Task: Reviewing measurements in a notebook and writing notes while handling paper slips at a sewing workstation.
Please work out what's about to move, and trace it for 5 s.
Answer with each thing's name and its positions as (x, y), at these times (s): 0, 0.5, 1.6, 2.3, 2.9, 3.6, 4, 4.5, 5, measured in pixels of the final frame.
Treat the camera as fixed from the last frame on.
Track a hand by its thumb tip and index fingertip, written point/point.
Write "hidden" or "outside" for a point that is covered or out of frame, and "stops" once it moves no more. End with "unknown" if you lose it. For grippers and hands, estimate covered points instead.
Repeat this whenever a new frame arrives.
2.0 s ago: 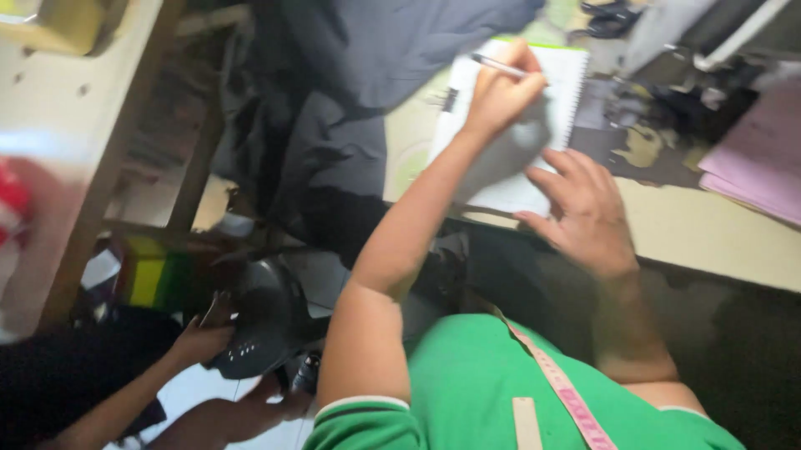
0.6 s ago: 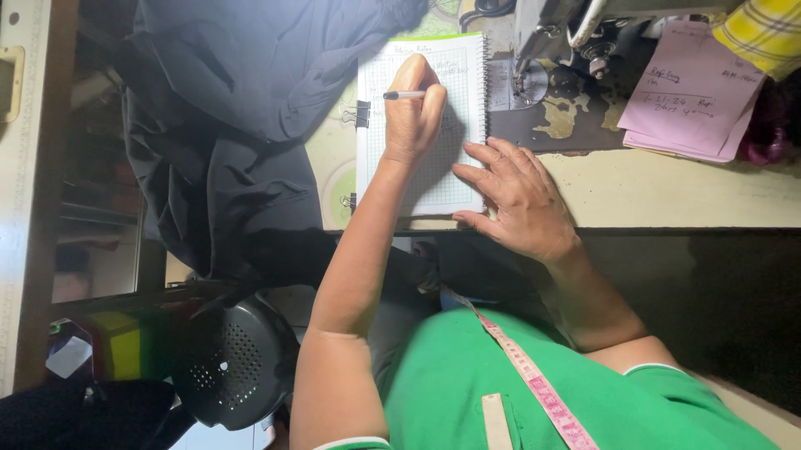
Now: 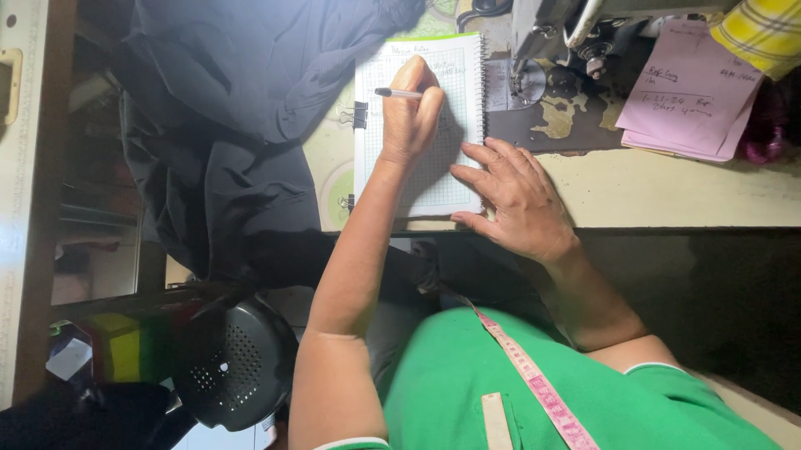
ballpoint pen: (403, 94) (404, 95) (360, 117) (399, 101) (396, 107) stops
left hand: (430, 93)/(422, 99) (434, 93)/(429, 99) (397, 108)/(390, 87) (405, 130)/(393, 122) (410, 131)/(393, 115) (402, 136)/(386, 130) (400, 136)/(385, 121) stops
right hand: (452, 218)/(455, 170) (452, 218)/(455, 170) (456, 213)/(456, 169) (456, 218)/(459, 167) (457, 215)/(465, 164) (503, 173)/(510, 152) outside outside outside

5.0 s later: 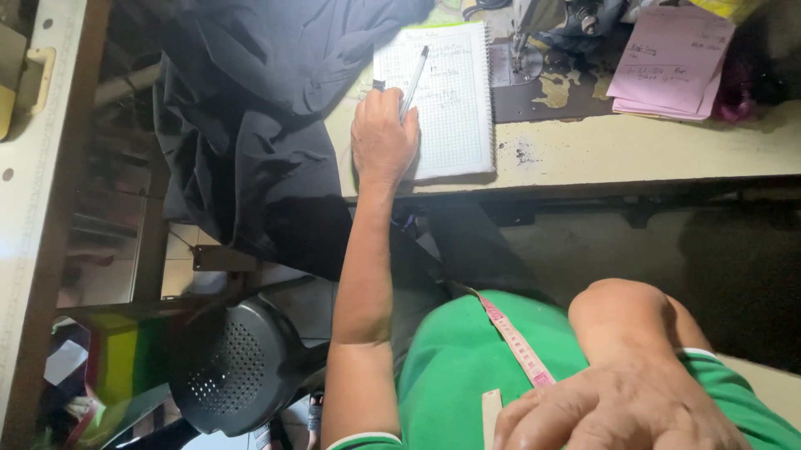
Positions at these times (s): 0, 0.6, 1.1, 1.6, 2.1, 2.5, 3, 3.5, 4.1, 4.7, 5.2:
ballpoint pen: (412, 86) (412, 86) (412, 86) (412, 86) (412, 86) (412, 86) (416, 78) (341, 56) (382, 145) (422, 176) (418, 167)
dark gray garment: (263, 110) (263, 110) (263, 110) (263, 110) (267, 82) (267, 72) (263, 102) stops
left hand: (410, 112)/(400, 100) (411, 111)/(400, 98) (407, 114)/(397, 102) (413, 109)/(401, 96) (377, 49)/(374, 42) (381, 28)/(379, 21) (431, 111)/(407, 89) (351, 76)/(358, 77) (387, 109)/(397, 109) (434, 159)/(430, 150) (435, 154)/(427, 142)
right hand: outside outside outside (439, 264)/(415, 281) (465, 162)/(460, 145) (467, 166)/(462, 147) (470, 167)/(468, 136) (476, 150)/(476, 125) (485, 143)/(473, 118) (490, 149)/(476, 124) (495, 147)/(479, 122)

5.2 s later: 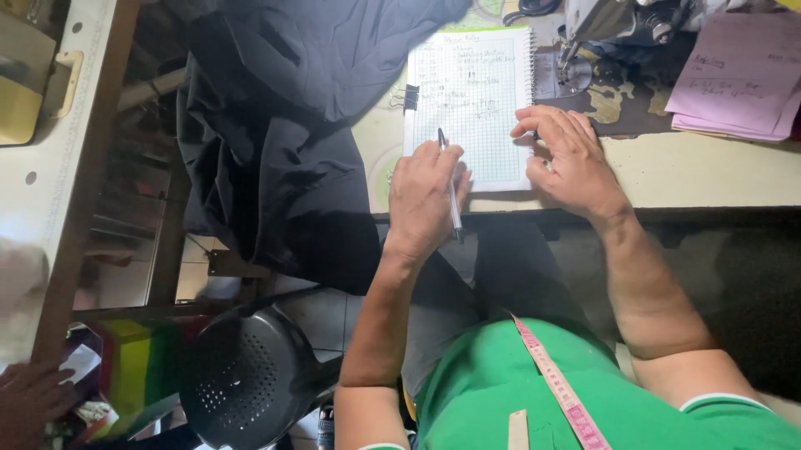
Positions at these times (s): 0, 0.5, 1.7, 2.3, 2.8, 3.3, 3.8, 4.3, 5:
ballpoint pen: (451, 185) (441, 167) (384, 162) (404, 89) (408, 102) (413, 99) (399, 99) (392, 92) (389, 82)
spiral graph-paper notebook: (469, 110) (469, 110) (469, 110) (468, 116) (488, 136) (489, 136) (493, 133) stops
left hand: (469, 172)/(460, 158) (461, 155)/(444, 136) (400, 125)/(399, 127) (410, 101)/(393, 107) (412, 110)/(400, 128) (414, 110)/(406, 129) (418, 103)/(411, 145) (421, 103)/(410, 127) (421, 95)/(404, 118)
right hand: (533, 165)/(517, 138) (525, 169)/(509, 139) (491, 150)/(480, 118) (452, 203)/(444, 135) (484, 236)/(458, 169) (476, 223)/(450, 166) (486, 197)/(452, 167) (489, 190)/(452, 168) (482, 188)/(451, 166)

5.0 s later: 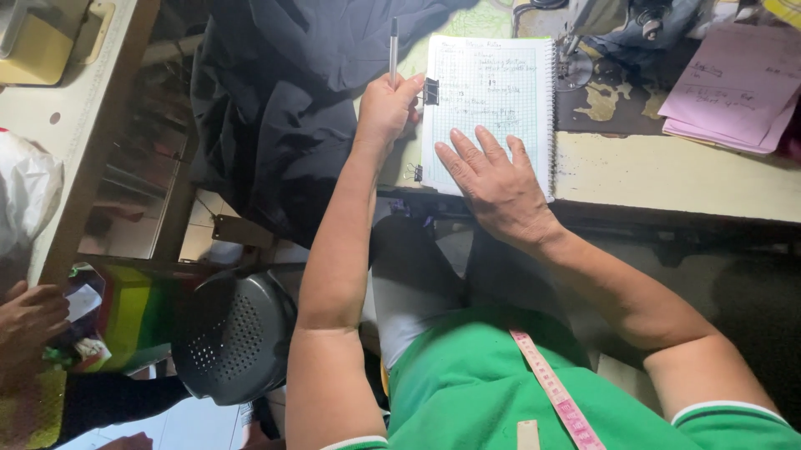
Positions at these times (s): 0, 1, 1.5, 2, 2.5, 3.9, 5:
ballpoint pen: (393, 60) (393, 64) (393, 64) (390, 76) (400, 61) (409, 111) (379, 113)
spiral graph-paper notebook: (489, 117) (491, 119) (491, 126) (485, 124) (485, 114) (477, 111) (464, 114)
left hand: (422, 76)/(403, 97) (420, 76)/(403, 101) (423, 77)/(405, 103) (420, 86)/(415, 98) (419, 75)/(413, 98) (420, 142)/(413, 139) (385, 88)/(419, 96)
right hand: (469, 172)/(441, 146) (442, 40)/(449, 16) (428, 53)/(453, 38) (433, 45)/(452, 27) (439, 27)/(468, 14) unknown

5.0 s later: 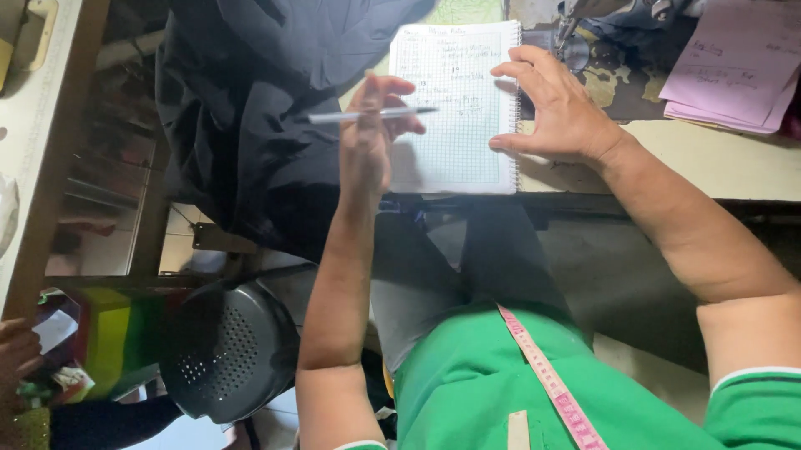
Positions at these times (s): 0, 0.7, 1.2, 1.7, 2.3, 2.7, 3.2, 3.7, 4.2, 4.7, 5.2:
ballpoint pen: (369, 115) (415, 102) (371, 99) (383, 102) (383, 98) (395, 109) (453, 102) stops
pad of pink paper slips: (733, 67) (733, 67) (733, 67) (733, 67) (733, 67) (733, 67) (733, 67) (732, 63) (721, 75) (716, 109) (626, 130)
left hand: (374, 87)/(411, 94) (437, 82)/(448, 71) (400, 73)/(412, 66) (416, 83)/(427, 74) (421, 87)/(420, 76) (425, 89)/(423, 77) (433, 81)/(466, 53) (652, 143)/(702, 80) (668, 151)/(688, 115) (699, 140)/(691, 93) (641, 118)/(627, 57)
right hand: (496, 144)/(497, 73) (485, 138)/(479, 75) (480, 145)/(479, 99) (488, 123)/(507, 100) (489, 122)/(506, 104) (487, 120)/(505, 99) (772, 80)/(789, 63) (763, 75)/outside (750, 85)/(799, 59) (754, 130)/outside (617, 191)/(661, 119)

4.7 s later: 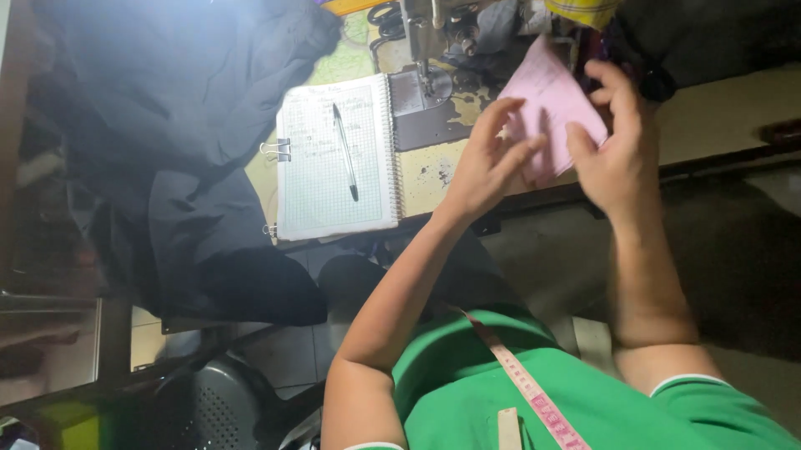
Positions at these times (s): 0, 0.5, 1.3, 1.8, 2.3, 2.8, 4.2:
pad of pink paper slips: (552, 112) (481, 148) (487, 147) (488, 149) (480, 148) (489, 144) (491, 146)
left hand: (538, 144)/(527, 104) (477, 140)/(462, 88) (466, 141)/(462, 89) (450, 138)/(466, 96) (448, 135)/(462, 95) (461, 135)/(463, 96) (458, 135)/(460, 101)
right hand: (578, 125)/(586, 71) (475, 205)/(488, 139) (509, 195)/(481, 152) (530, 180)/(497, 142) (511, 189)/(490, 144) (469, 213)/(494, 136) (472, 215)/(489, 163)

